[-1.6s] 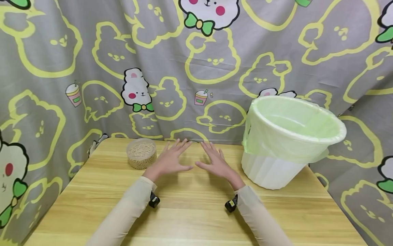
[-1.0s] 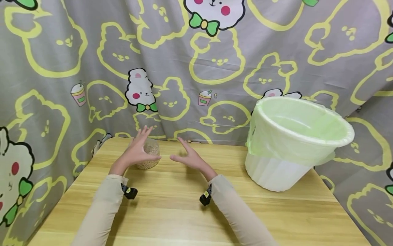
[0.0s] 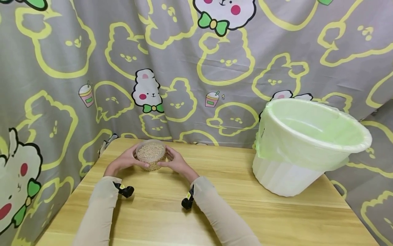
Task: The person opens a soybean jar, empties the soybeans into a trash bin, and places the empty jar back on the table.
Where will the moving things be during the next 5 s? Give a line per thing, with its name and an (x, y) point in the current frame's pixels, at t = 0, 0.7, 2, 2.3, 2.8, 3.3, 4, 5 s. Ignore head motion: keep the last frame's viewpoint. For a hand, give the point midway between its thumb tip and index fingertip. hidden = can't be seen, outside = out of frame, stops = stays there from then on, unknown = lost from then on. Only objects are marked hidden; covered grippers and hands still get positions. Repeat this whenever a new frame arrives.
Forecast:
clear plastic jar: (151, 156) (157, 149) (218, 138) (217, 139) (218, 138) (218, 140) (217, 148) (218, 147)
clear round jar lid: (150, 150) (157, 144) (218, 134) (218, 136) (218, 135) (219, 136) (219, 143) (220, 142)
left hand: (147, 154) (155, 149) (215, 138) (214, 140) (215, 139) (214, 140) (216, 147) (218, 146)
right hand: (161, 154) (164, 146) (223, 137) (222, 140) (222, 136) (220, 136) (218, 143) (218, 141)

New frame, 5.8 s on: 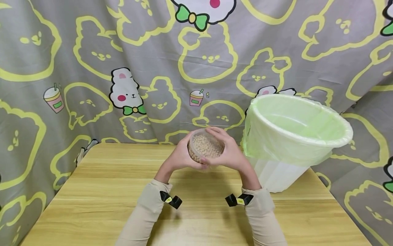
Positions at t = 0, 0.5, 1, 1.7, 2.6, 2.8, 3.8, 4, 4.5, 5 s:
clear plastic jar: (205, 150) (204, 155) (183, 136) (175, 131) (176, 131) (176, 131) (175, 131) (175, 132) (176, 133) (179, 134)
clear round jar lid: (206, 145) (207, 146) (217, 136) (214, 153) (213, 167) (213, 167) (217, 169) stops
white trash bin with green liner: (288, 143) (288, 143) (288, 143) (288, 143) (288, 143) (288, 143) (288, 143) (288, 143) (288, 143) (280, 141)
left hand: (205, 148) (205, 150) (182, 133) (173, 129) (174, 130) (174, 130) (173, 130) (173, 130) (174, 131) (177, 133)
right hand: (204, 145) (205, 146) (214, 136) (212, 153) (213, 167) (213, 169) (215, 132) (235, 119) (271, 121) (270, 123)

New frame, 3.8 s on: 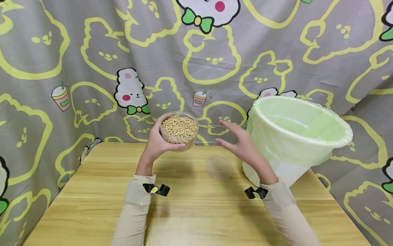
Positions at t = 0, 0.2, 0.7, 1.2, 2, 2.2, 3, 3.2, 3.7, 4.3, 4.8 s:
clear plastic jar: (179, 131) (180, 131) (181, 132) (183, 133) (205, 124) (209, 111) (228, 96) (230, 94) (233, 92) (237, 91) (238, 89)
white trash bin with green liner: (290, 143) (290, 143) (290, 143) (282, 141) (276, 138) stops
left hand: (178, 129) (178, 129) (179, 130) (181, 132) (204, 121) (209, 109) (228, 88) (231, 88) (235, 88) (237, 87) (239, 86)
right hand: (219, 132) (239, 119) (273, 122) (273, 124) (271, 126) (270, 126) (269, 127) stops

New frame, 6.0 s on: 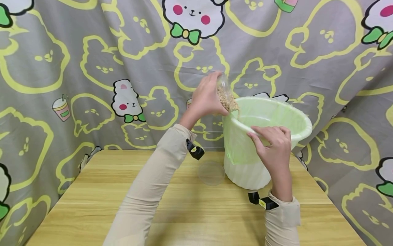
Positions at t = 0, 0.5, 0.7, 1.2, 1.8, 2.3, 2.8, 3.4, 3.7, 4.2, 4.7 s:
clear plastic jar: (224, 95) (226, 95) (227, 95) (229, 95) (229, 95) (231, 96) (232, 97) (234, 96) stops
left hand: (227, 92) (229, 92) (230, 92) (232, 93) (233, 94) (233, 94) (235, 95) (237, 96) stops

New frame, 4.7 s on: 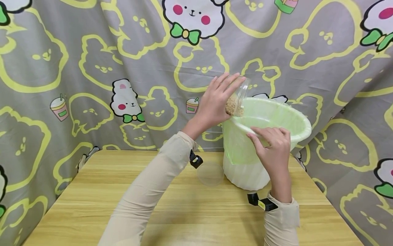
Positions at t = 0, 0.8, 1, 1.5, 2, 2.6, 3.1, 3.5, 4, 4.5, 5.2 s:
clear plastic jar: (236, 98) (239, 97) (241, 98) (243, 98) (245, 99) (249, 102) (253, 103) (254, 99) (253, 100) (253, 98) (248, 97)
left hand: (238, 96) (240, 93) (240, 92) (241, 91) (244, 90) (249, 93) (252, 93) (252, 92) (251, 92) (252, 90) (248, 86)

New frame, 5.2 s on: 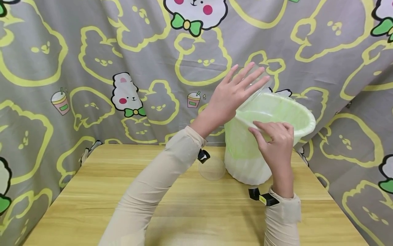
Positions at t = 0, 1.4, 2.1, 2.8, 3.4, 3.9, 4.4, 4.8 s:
clear plastic jar: (251, 92) (198, 103) (167, 124) (150, 130) (145, 143) (145, 150) (144, 153) (142, 154)
left hand: (251, 80) (196, 105) (162, 125) (144, 131) (139, 142) (138, 149) (137, 151) (137, 152)

